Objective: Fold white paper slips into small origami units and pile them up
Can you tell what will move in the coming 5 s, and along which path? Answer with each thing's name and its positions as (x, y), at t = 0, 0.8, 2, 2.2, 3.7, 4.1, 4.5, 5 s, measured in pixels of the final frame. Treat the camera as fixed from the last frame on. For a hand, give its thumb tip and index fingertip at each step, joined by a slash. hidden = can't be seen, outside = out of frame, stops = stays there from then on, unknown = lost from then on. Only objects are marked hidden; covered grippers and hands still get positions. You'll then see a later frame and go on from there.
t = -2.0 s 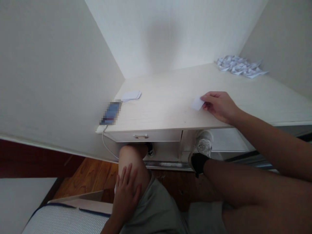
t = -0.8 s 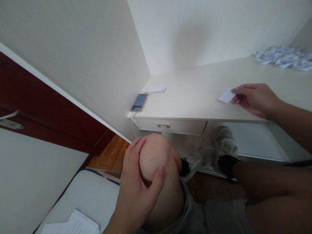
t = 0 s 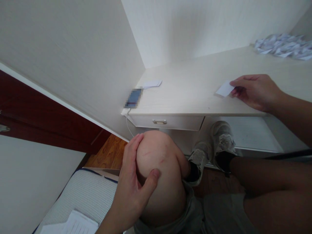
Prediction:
small white paper slip: (225, 89) (222, 93) (224, 94) (224, 94) (224, 95) (221, 95) (210, 88) (209, 73)
left hand: (154, 165)/(142, 135) (163, 153)/(147, 133) (158, 168)/(158, 152) (156, 178)/(139, 157) (168, 133)/(167, 129) (195, 149)/(196, 149) (208, 83)/(203, 76) (211, 70)/(208, 68)
right hand: (230, 86)/(233, 85) (227, 88)/(228, 90) (223, 88)/(230, 91) (224, 87)/(229, 91) (226, 87)/(230, 90) (225, 88)/(226, 91) (212, 82)/(214, 85) (215, 66)/(214, 72)

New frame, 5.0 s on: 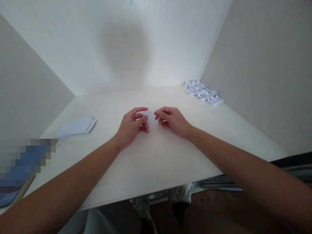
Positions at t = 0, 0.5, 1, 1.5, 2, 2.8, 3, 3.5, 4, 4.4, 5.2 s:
small white paper slip: (151, 118) (152, 121) (152, 123) (155, 125) (153, 132) (154, 133) stops
left hand: (151, 116)/(148, 109) (155, 118)/(155, 114) (155, 123)/(153, 108) (153, 123)/(148, 113) (150, 130)/(149, 127) (150, 127)/(153, 126) (151, 130)/(155, 131) (150, 133)/(155, 134) stops
right hand: (155, 112)/(155, 116) (151, 122)/(154, 123) (153, 128)/(153, 119) (157, 125)/(154, 112) (154, 135)/(153, 132) (157, 136)/(155, 134) (157, 135)/(154, 134) (156, 136)/(155, 136) stops

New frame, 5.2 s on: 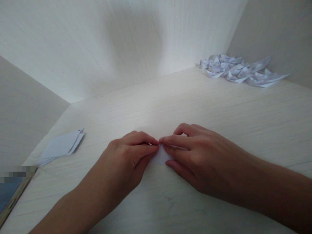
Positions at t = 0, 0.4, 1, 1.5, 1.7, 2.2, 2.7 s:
left hand: (154, 150)/(163, 150) (154, 150)/(164, 149) (153, 150)/(164, 150) (155, 150)/(163, 152) (156, 161)/(163, 153) (150, 199)/(153, 161) (156, 194)/(157, 156)
right hand: (166, 159)/(165, 158) (166, 158)/(165, 157) (167, 157)/(162, 154) (165, 159)/(167, 157) (167, 159)/(170, 159) (165, 160)/(165, 150) (168, 154)/(158, 147)

